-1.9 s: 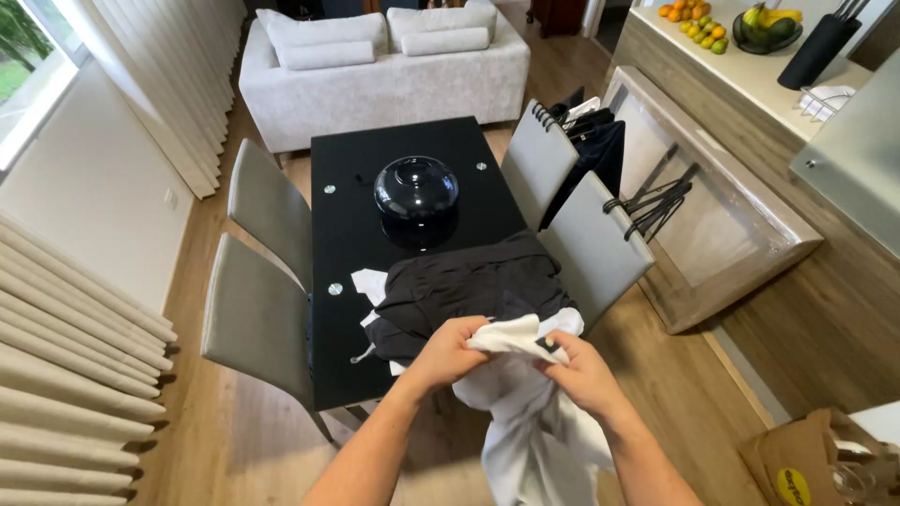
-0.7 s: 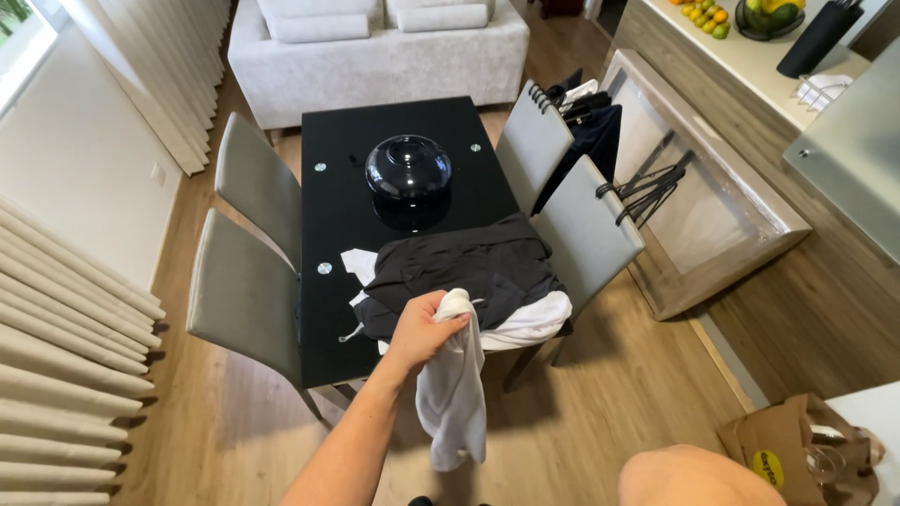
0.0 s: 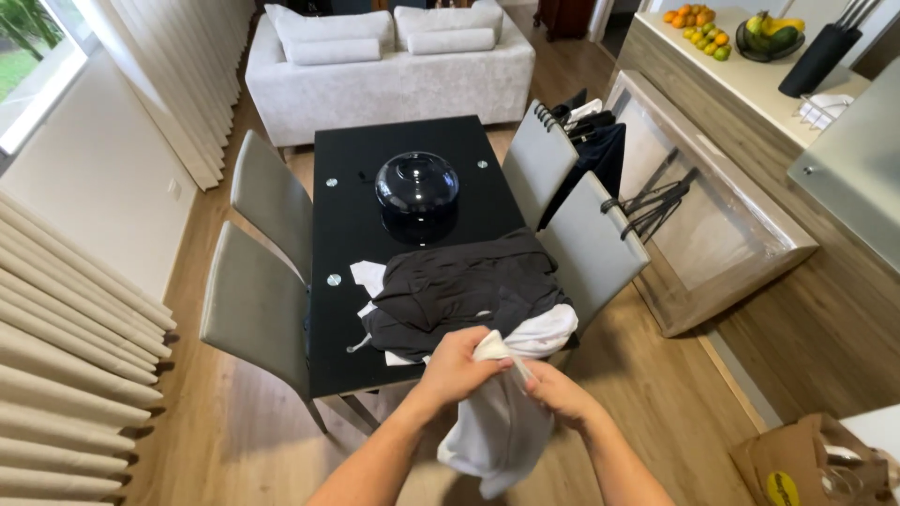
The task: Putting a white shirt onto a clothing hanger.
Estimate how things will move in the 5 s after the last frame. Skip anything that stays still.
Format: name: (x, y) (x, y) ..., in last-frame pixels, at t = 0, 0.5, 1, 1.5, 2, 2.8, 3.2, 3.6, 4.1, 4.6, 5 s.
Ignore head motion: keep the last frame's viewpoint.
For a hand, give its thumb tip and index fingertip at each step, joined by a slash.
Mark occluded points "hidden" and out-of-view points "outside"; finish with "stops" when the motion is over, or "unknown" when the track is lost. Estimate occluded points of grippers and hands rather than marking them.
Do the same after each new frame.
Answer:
white polo shirt: (498, 419) (519, 414) (515, 405) (491, 395) (488, 389) (504, 378) (505, 344) (530, 355) (500, 394) (499, 410) (498, 397)
left hand: (509, 371)/(504, 362) (493, 402)/(501, 382) (498, 396)/(506, 375) (484, 365)/(493, 345) (475, 362)/(481, 350) (480, 302)/(475, 274) (342, 238)/(345, 234) (501, 347)/(504, 302) (487, 360)/(489, 319) (497, 383)/(512, 348) (501, 380)/(518, 353)
right hand: (536, 365)/(518, 358) (551, 382)/(538, 366) (541, 380)/(524, 368) (533, 374)/(513, 351) (523, 375)/(508, 352) (549, 384)/(514, 352) (599, 318)/(577, 308) (563, 311)/(552, 302) (506, 363)/(497, 351) (521, 372)/(510, 360) (539, 361)/(537, 352)

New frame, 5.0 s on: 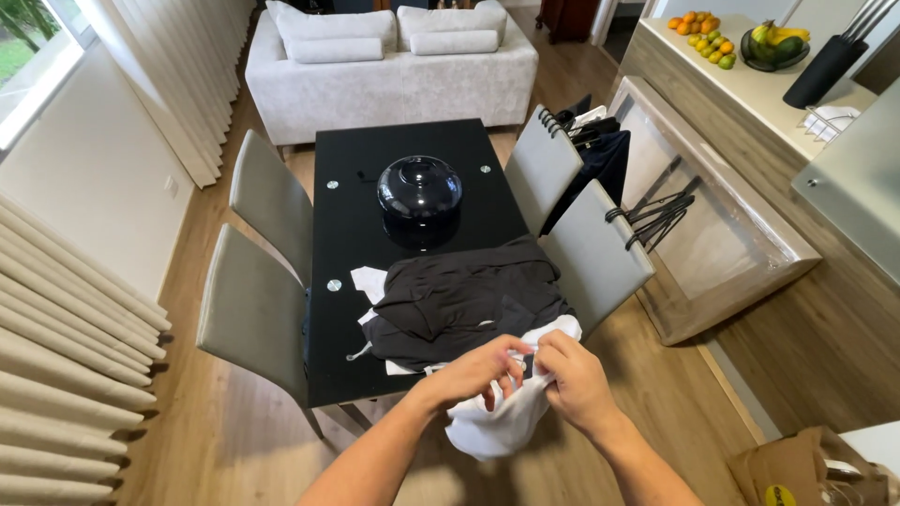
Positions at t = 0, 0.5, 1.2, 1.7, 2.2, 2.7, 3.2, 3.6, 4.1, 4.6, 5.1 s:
white polo shirt: (506, 410) (515, 419) (499, 405) (500, 412) (517, 417) (514, 424) (509, 415) (528, 413) (517, 401) (551, 384) (495, 364)
left hand: (509, 393)/(526, 365) (509, 395)/(508, 376) (479, 374)/(487, 366) (483, 386)/(494, 375) (488, 378)/(498, 365) (490, 419)/(503, 389) (492, 388)/(504, 371) (496, 431)/(512, 402) (468, 393)/(496, 376) (497, 346)/(487, 311) (301, 228)/(314, 237)
right hand: (549, 375)/(547, 366) (550, 374)/(552, 366) (552, 387)/(540, 354) (531, 406)/(518, 374) (532, 400)/(525, 376) (548, 393)/(534, 368) (531, 412)/(520, 391) (545, 392)/(536, 360) (545, 409)/(528, 384) (581, 384)/(525, 342) (605, 349)/(576, 339)

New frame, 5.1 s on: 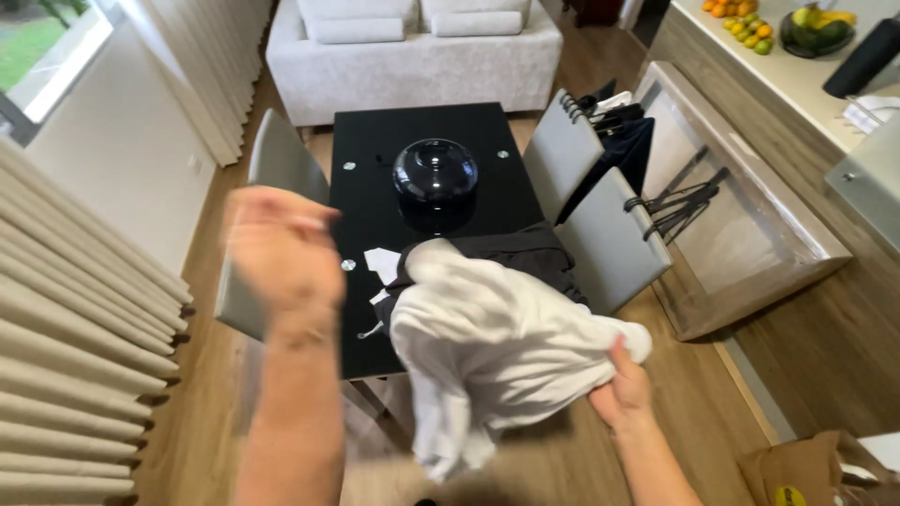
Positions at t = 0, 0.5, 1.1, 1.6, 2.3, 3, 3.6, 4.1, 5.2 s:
white polo shirt: (499, 349) (571, 376) (581, 370) (500, 393) (538, 354) (533, 380) (515, 336) (529, 376) (522, 312)
left hand: (304, 205)/(316, 215) (404, 288)/(400, 287) (422, 301)/(414, 288) (466, 301)/(475, 292) (397, 308)/(387, 299) (409, 310)/(406, 311) (422, 335)/(421, 334) (406, 299)/(411, 305) (413, 282)/(419, 283)
right hand: (610, 336)/(581, 326) (658, 336)/(620, 309) (660, 359)/(619, 312) (581, 397)/(558, 373) (680, 333)/(684, 318) (641, 388)/(631, 384) (647, 396)/(640, 398) (675, 361)/(665, 341) (680, 360)/(671, 350)

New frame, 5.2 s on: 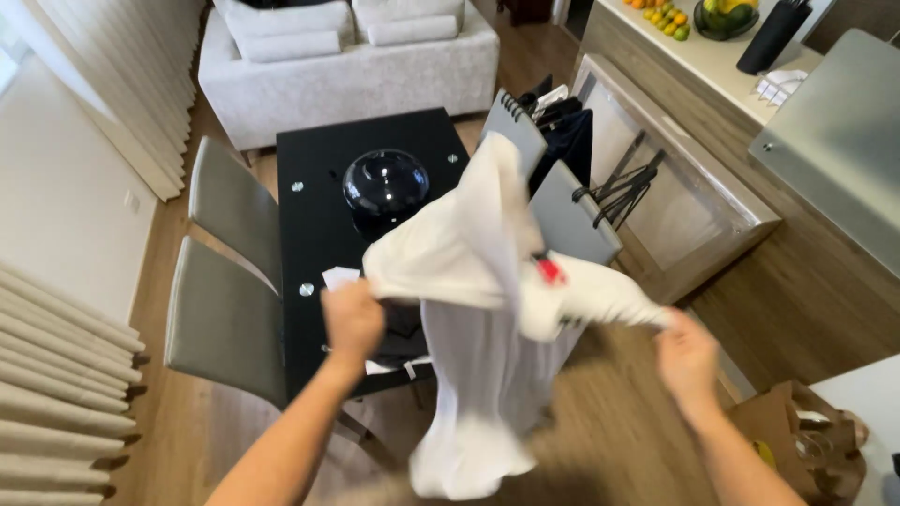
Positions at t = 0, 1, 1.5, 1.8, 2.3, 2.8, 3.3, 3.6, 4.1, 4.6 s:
white polo shirt: (489, 309) (521, 311) (542, 366) (513, 363) (494, 354) (482, 362) (482, 351) (509, 351) (509, 285) (491, 404)
left hand: (377, 290)/(384, 291) (398, 309)/(400, 307) (425, 382)/(429, 387) (520, 367)/(518, 317) (493, 362)/(488, 313) (461, 351)/(471, 341) (405, 302)/(418, 293) (362, 318)/(368, 314) (390, 298)/(399, 294) (406, 338)/(407, 337)
right hand: (642, 340)/(634, 331) (694, 330)/(682, 319) (696, 317)/(683, 304) (539, 334)/(530, 322) (557, 355)/(542, 339) (563, 336)/(556, 329) (568, 348)/(565, 326) (620, 344)/(613, 332) (643, 334)/(638, 326) (658, 400)/(646, 394)

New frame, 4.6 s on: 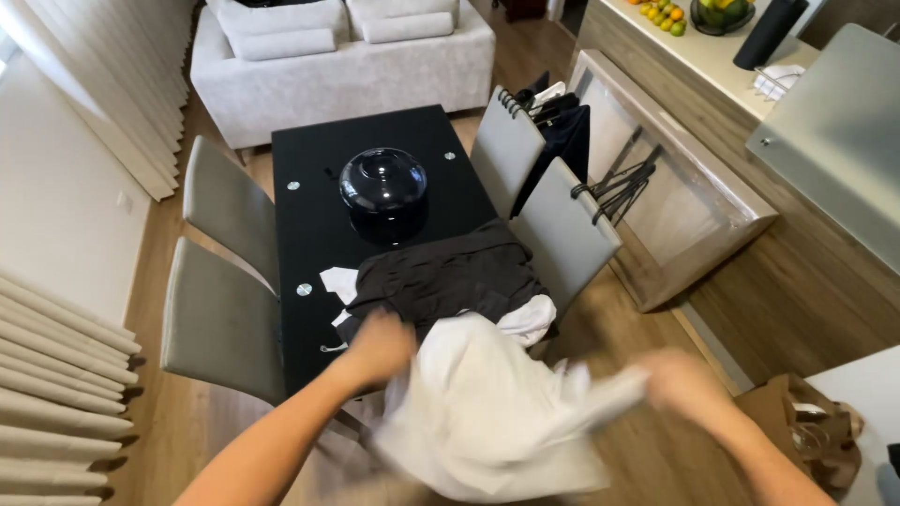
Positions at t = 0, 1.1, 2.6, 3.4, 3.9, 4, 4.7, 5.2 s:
white polo shirt: (492, 410) (522, 378) (390, 285) (369, 270) (375, 266) (375, 264) (382, 276) (378, 278)
left hand: (405, 345)/(406, 344) (343, 321)/(353, 307) (329, 257)/(314, 244) (360, 264)/(350, 242) (369, 267)/(364, 246) (358, 268)/(354, 247) (346, 257)/(333, 245) (330, 267)/(317, 251)
right hand: (660, 403)/(647, 396) (692, 340)/(679, 333) (430, 237)/(432, 220) (370, 256)/(365, 234) (376, 253)/(368, 237) (384, 254)/(378, 231) (390, 244)/(396, 224) (403, 248)/(408, 230)

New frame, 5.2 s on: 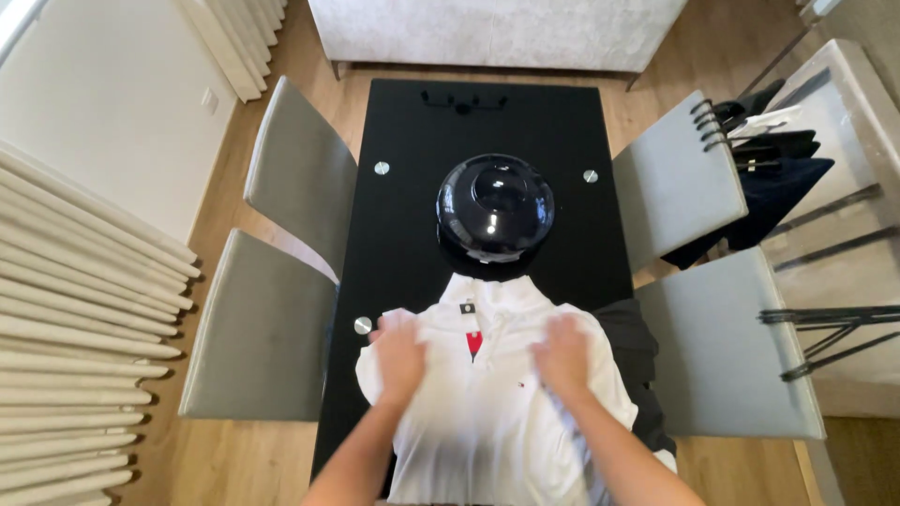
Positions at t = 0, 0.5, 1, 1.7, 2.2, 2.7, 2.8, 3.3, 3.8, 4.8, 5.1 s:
left hand: (431, 357)/(420, 325) (415, 380)/(393, 348) (407, 379)/(384, 349) (422, 373)/(412, 350) (464, 360)/(475, 338) (458, 367)/(464, 346) (450, 367)/(453, 345) (469, 358)/(460, 361) (498, 372)/(491, 362) (498, 375)/(494, 368) (492, 374)/(485, 369)
right hand: (531, 355)/(544, 328) (549, 368)/(562, 341) (555, 382)/(577, 349) (522, 369)/(532, 345) (467, 356)/(491, 351) (479, 356)/(493, 363) (485, 358)/(492, 364) (499, 363)/(497, 365) (498, 366)/(500, 365) (504, 373)/(502, 375) (502, 374)/(504, 371)

